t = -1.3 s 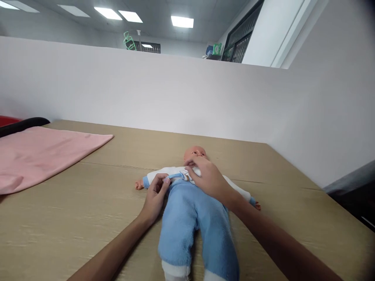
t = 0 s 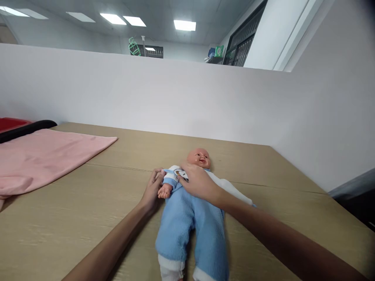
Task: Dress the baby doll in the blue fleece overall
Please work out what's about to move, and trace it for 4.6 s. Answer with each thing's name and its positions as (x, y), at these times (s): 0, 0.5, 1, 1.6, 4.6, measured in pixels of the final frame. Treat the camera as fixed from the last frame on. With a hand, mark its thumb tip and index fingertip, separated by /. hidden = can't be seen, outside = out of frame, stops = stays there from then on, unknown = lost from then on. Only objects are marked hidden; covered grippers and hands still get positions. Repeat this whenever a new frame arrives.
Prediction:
right hand: (178, 176)/(179, 174) (177, 170)/(181, 169) (188, 169)/(189, 167) (199, 173)/(201, 175) unknown

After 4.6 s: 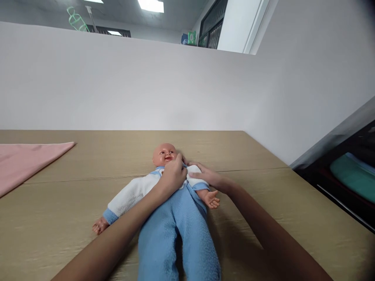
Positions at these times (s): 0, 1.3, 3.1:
blue fleece overall: (176, 217) (179, 228) (176, 239)
left hand: (181, 168)/(185, 164) (198, 191)/(195, 182) (173, 246)/(173, 229)

